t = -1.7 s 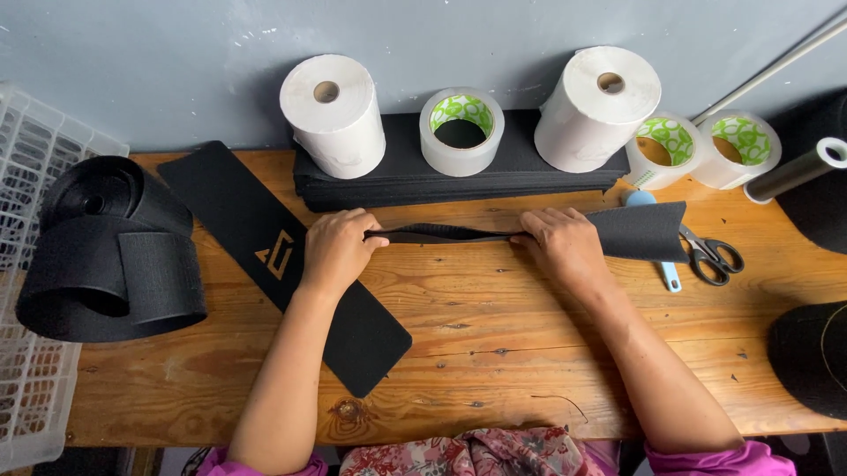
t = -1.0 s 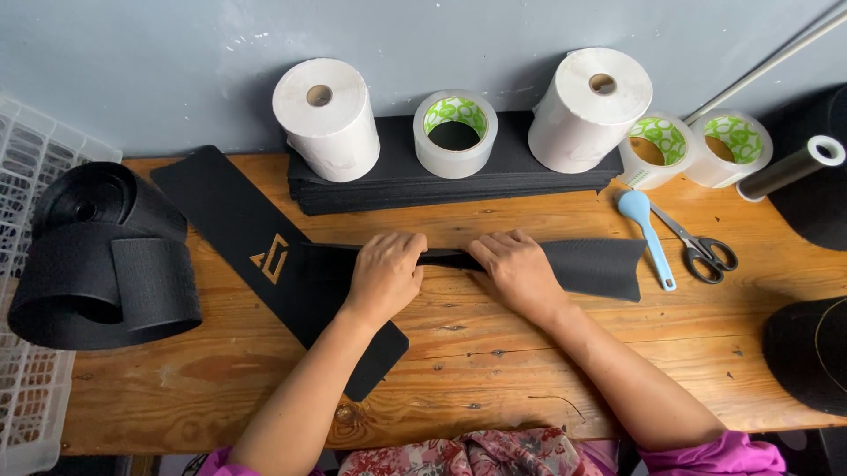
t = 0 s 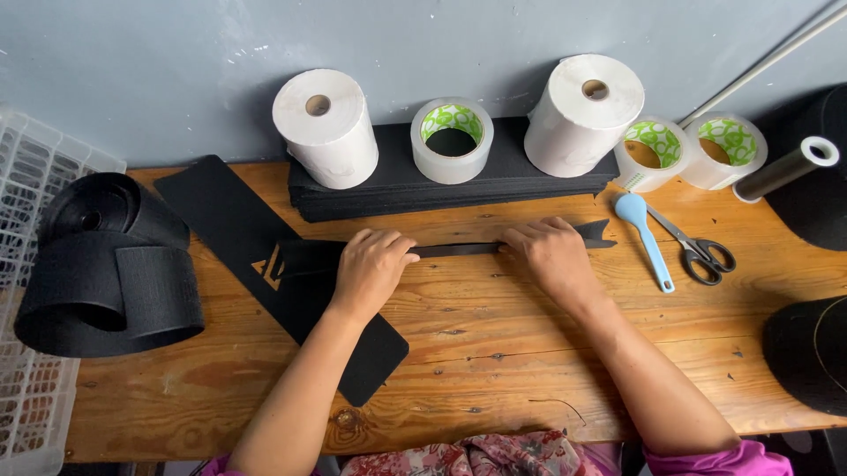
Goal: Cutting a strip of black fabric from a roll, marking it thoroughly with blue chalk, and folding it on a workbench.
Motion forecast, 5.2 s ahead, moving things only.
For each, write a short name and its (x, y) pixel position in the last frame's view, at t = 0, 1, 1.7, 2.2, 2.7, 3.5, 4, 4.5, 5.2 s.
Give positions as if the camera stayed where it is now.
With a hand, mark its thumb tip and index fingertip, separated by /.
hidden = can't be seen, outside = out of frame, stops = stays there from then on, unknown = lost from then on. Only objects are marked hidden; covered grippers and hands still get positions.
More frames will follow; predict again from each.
plain black fabric strip: (447, 249) (460, 233) (455, 228) (451, 227) (450, 230) (454, 237) stops
black strip with orange logo: (279, 275) (279, 275) (279, 275) (279, 275) (279, 275) (279, 275) (279, 275) (279, 275) (304, 284)
left hand: (412, 259)/(412, 247) (374, 256)/(372, 223) (342, 244)/(339, 229) (328, 245)/(325, 219) (322, 258)/(319, 214) (366, 283)/(367, 237) (383, 276)/(372, 255) (393, 273)/(381, 224) (363, 275)/(323, 197)
right hand: (513, 247)/(513, 243) (565, 247)/(562, 218) (586, 235)/(579, 220) (589, 234)/(588, 211) (578, 249)/(580, 207) (556, 274)/(555, 226) (557, 267)/(557, 257) (556, 272)/(552, 226) (581, 245)/(580, 227)

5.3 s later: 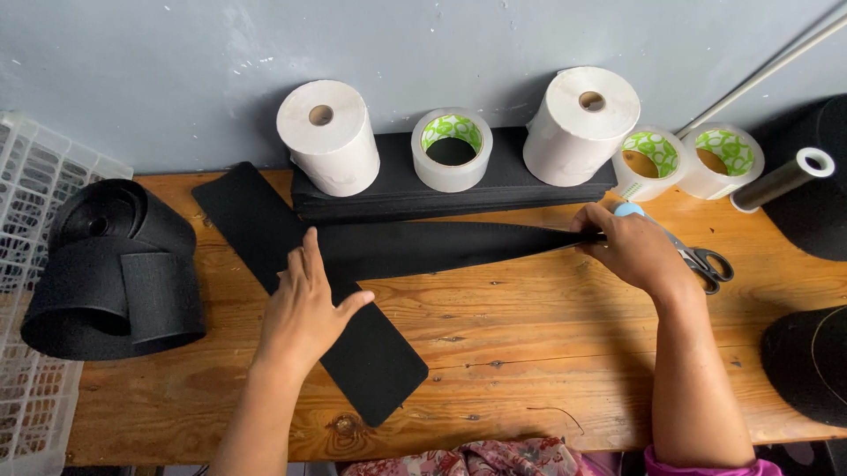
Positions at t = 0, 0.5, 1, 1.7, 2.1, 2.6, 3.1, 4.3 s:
plain black fabric strip: (453, 245) (461, 239) (460, 249) (444, 261) (443, 256) (447, 254) (451, 251) (458, 250)
black strip with orange logo: (307, 287) (266, 295) (237, 307) (225, 307) stops
left hand: (369, 294)/(313, 232) (297, 333)/(284, 274) (280, 328)/(267, 277) (410, 286)/(416, 235) (404, 274)/(409, 245) (406, 274)/(410, 243) (402, 279)/(406, 231) (394, 280)/(397, 241)
right hand: (581, 247)/(581, 232) (594, 252)/(591, 240) (589, 253)/(587, 238) (555, 259)/(555, 243) (503, 275)/(500, 230) (515, 250)/(519, 244) (530, 268)/(523, 228) (520, 282)/(505, 225)

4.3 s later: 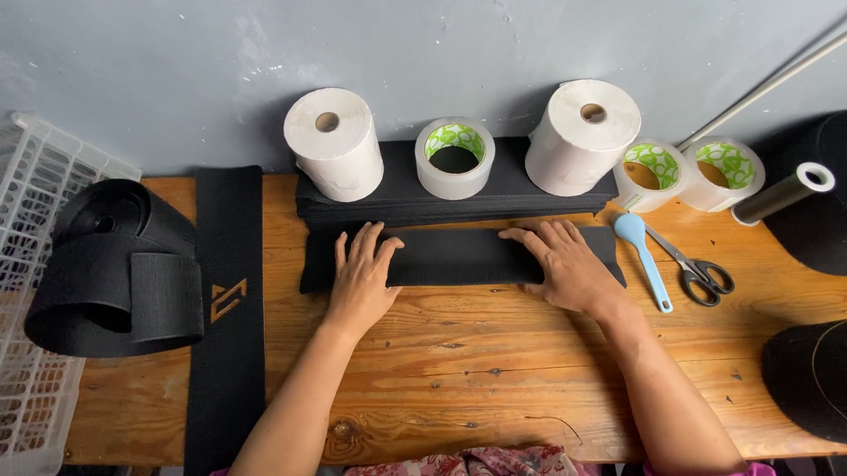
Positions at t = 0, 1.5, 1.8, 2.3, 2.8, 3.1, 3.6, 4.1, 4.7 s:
left hand: (396, 286)/(399, 247) (409, 284)/(408, 238) (404, 277)/(406, 247) (426, 283)/(429, 262) (433, 277)/(432, 265) (414, 283)/(418, 250) (384, 273)/(384, 249) (372, 271)/(372, 242) (367, 270)/(365, 234)
right hand: (521, 289)/(507, 233) (524, 282)/(508, 241) (513, 274)/(508, 237) (500, 286)/(503, 259) (486, 281)/(493, 267) (502, 284)/(499, 258) (516, 289)/(511, 252) (552, 277)/(544, 238) (570, 265)/(567, 242)

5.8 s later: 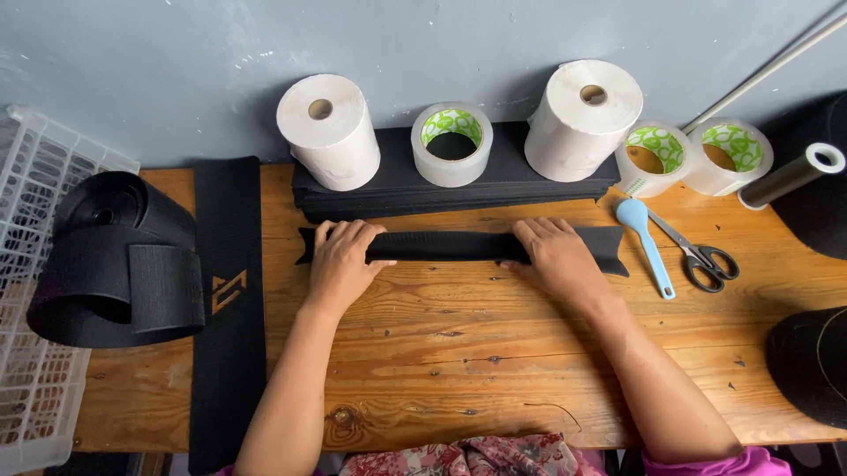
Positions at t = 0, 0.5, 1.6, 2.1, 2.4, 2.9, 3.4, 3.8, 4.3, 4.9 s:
plain black fabric strip: (459, 246) (470, 245) (468, 242) (461, 253) (456, 257) (447, 254) (430, 247) (417, 249) (420, 245) (425, 240)
left hand: (386, 261)/(382, 234) (374, 262)/(371, 233) (378, 278)/(376, 205) (427, 268)/(433, 223) (425, 266)/(429, 238) (425, 270)/(432, 229) (418, 258)/(423, 229) (410, 263)/(412, 234) (403, 258)/(401, 235) (401, 264)/(406, 244)
right hand: (511, 268)/(514, 236) (510, 257)/(516, 241) (515, 262)/(515, 237) (501, 279)/(496, 241) (491, 276)/(489, 250) (489, 274)/(483, 240) (479, 270)/(478, 232) (505, 268)/(504, 231) (532, 261)/(537, 232) (534, 261)/(535, 241)

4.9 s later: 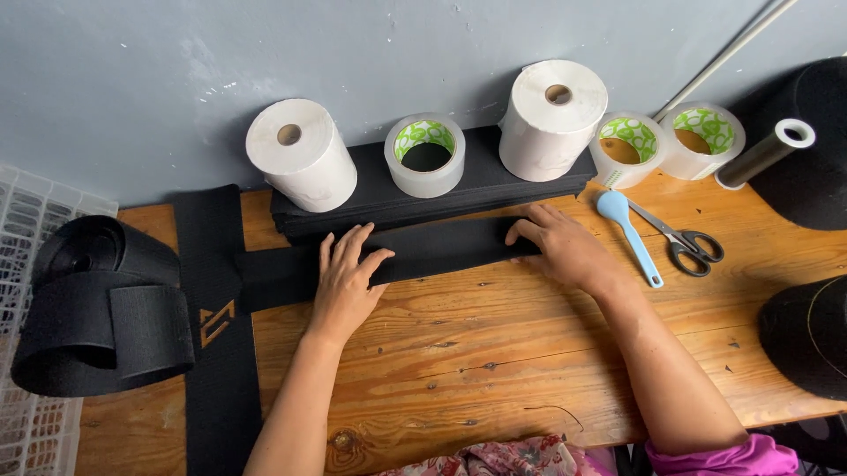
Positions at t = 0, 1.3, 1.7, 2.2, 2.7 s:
plain black fabric strip: (408, 253) (416, 251) (417, 256) (415, 261) (427, 264)
left hand: (387, 279)/(388, 258) (381, 285)/(379, 254) (376, 284)/(378, 240) (378, 279)/(378, 252) (396, 287)/(397, 252)
right hand: (519, 262)/(518, 243) (535, 252)/(536, 241) (532, 270)/(530, 242) (526, 274)/(526, 230) (530, 256)/(520, 226)

